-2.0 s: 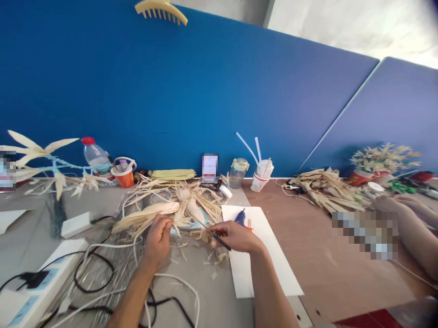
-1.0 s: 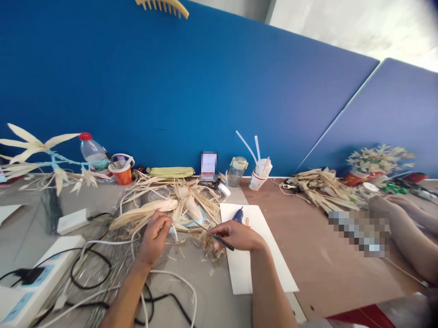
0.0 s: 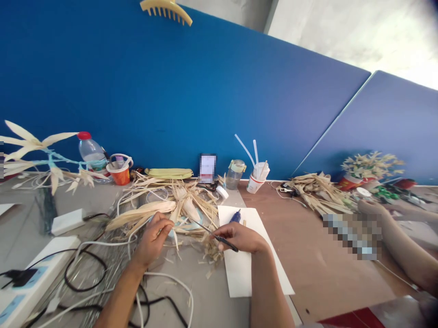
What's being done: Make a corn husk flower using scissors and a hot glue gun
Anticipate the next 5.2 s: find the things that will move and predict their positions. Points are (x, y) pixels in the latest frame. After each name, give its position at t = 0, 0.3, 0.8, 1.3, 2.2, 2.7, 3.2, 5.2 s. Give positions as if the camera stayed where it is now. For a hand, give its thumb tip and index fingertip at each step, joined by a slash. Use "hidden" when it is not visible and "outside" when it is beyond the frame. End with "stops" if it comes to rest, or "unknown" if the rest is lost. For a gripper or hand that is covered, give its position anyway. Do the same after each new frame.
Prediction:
black-handled scissors: (218, 237) (217, 239) (219, 241) (215, 250) (205, 255) (204, 255) (205, 253) (216, 224)
small corn husk flower: (173, 233) (173, 234) (172, 234) (164, 238) (158, 234) (160, 235) (161, 235) (165, 221)
left hand: (172, 224)/(175, 230) (171, 224)/(175, 230) (172, 227)/(174, 234) (165, 228)/(163, 239) (161, 224)/(160, 233) (163, 225)/(161, 235) (162, 224)/(162, 234) (164, 219)/(164, 220)
right hand: (216, 251)/(208, 242) (216, 253)/(208, 244) (223, 254)/(212, 250) (224, 263)/(211, 257) (214, 268)/(199, 265) (212, 267)/(198, 266) (212, 265)/(199, 263) (218, 221)/(223, 208)

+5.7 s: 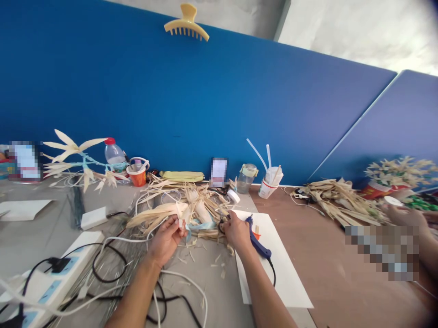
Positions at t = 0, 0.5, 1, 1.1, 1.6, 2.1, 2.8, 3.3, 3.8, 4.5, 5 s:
black-handled scissors: (222, 226) (226, 222) (230, 219) stops
small corn husk flower: (179, 217) (183, 221) (195, 230) (196, 230) (167, 211) (163, 210) (172, 210) (175, 213) (185, 218) (183, 214) (173, 215)
light blue ribbon: (199, 227) (199, 227) (199, 227) (199, 227) (199, 227) (199, 227) (189, 232) (177, 221) (200, 214) (204, 209) (203, 219)
left hand: (181, 220)/(179, 225) (187, 225)/(185, 226) (197, 233)/(197, 229) (198, 232)/(199, 229) (171, 217)/(172, 217) (167, 213)/(168, 215) (175, 219)/(170, 219) (184, 223)/(182, 221) (194, 226)/(195, 221) (196, 225)/(191, 223) (189, 221)/(188, 218)
right hand: (229, 221)/(228, 212) (219, 222)/(210, 217) (198, 233)/(194, 229) (199, 232)/(195, 231) (215, 220)/(210, 213) (218, 212)/(213, 207) (216, 231)/(212, 232) (209, 229)/(204, 218) (194, 231)/(194, 220) (204, 224)/(205, 232) (210, 221)/(210, 230)

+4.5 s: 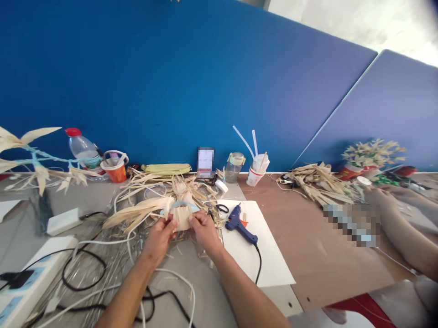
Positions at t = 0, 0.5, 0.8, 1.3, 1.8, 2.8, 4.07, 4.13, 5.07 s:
small corn husk flower: (166, 210) (154, 212) (163, 212) (164, 214) (160, 217) (158, 215) (155, 215) (155, 214) (151, 213)
light blue ribbon: (183, 204) (178, 208) (182, 209) (185, 203) (188, 206) (187, 206) (192, 211) stops
short wide corn husk piece: (181, 219) (188, 213) (182, 221) (183, 216) (184, 219) (178, 218) (175, 215) stops
left hand: (180, 220)/(176, 218) (173, 217)/(172, 213) (176, 217)/(179, 213) (181, 221)/(178, 221) (180, 222)/(178, 217) (176, 217)/(173, 221) (173, 216)/(168, 219) (173, 216)/(168, 218) (170, 214)/(164, 218)
right hand: (190, 217)/(191, 226) (196, 214)/(196, 223) (189, 219)/(188, 228) (191, 220)/(189, 228) (195, 217)/(193, 226) (202, 211)/(198, 215) (215, 209)/(213, 205) (212, 208)/(211, 204) unknown

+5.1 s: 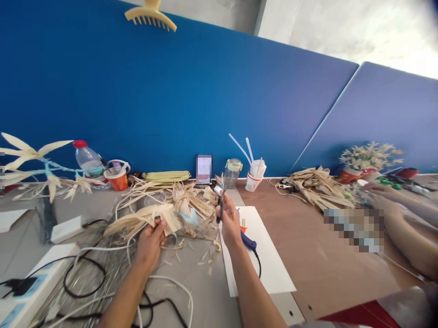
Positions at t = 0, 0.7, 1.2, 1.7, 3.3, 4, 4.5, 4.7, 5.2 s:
black-handled scissors: hidden (196, 244) (195, 244) (189, 246) (186, 246) (185, 245) (185, 245) (185, 246) (182, 243)
light blue ribbon: (190, 217) (183, 222) (183, 220) hidden (182, 224) stops
left hand: (169, 220)/(164, 224) (162, 219)/(154, 225) (162, 219)/(155, 224) unknown

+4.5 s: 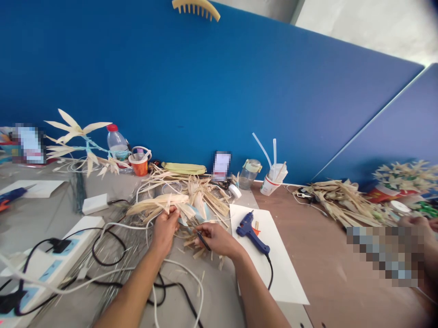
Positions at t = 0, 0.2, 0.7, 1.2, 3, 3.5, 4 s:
black-handled scissors: (201, 236) (200, 236) (198, 233) (200, 234) (218, 209) (195, 235) (186, 228)
small corn husk flower: (166, 207) (167, 207) (170, 208) (170, 208) (174, 212) (176, 214) (170, 215)
short wide corn husk piece: (185, 211) (186, 212) (190, 213) (190, 213) (214, 227) (190, 248) (190, 248)
left hand: (183, 208)/(180, 211) (184, 208)/(182, 210) (187, 211)/(184, 212) (187, 210)/(184, 213) (190, 217)/(193, 215) (191, 220)/(194, 217) (175, 214)/(172, 216)
right hand: (195, 242)/(191, 239) (195, 242)/(192, 240) (195, 240)/(192, 240) (196, 239)/(193, 235) (220, 213)/(208, 207) (190, 240)/(194, 208) (220, 225)/(214, 199)

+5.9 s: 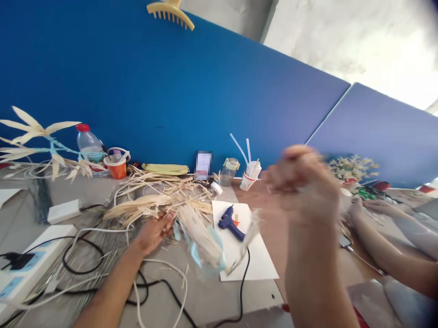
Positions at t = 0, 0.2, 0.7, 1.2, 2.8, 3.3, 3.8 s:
black-handled scissors: hidden (174, 217) (166, 205) (171, 207) (182, 210) (178, 211) (183, 219)
small corn husk flower: (162, 214) (153, 211) (148, 206) (147, 206) (153, 208) (152, 208) hidden
light blue ribbon: (196, 252) (187, 233) (178, 231) (168, 216) (185, 214) (183, 212) (178, 221)
short wide corn husk piece: hidden (166, 245) (144, 261) (147, 261) (149, 261) (145, 263) hidden
large pale corn husk: hidden (195, 232) (176, 217) (175, 191) stops
left hand: (174, 214)/(171, 218) (159, 208)/(160, 209) (149, 203)/(150, 202) (155, 204)/(155, 203) (171, 206)/(169, 211) (166, 204)/(166, 207) unknown

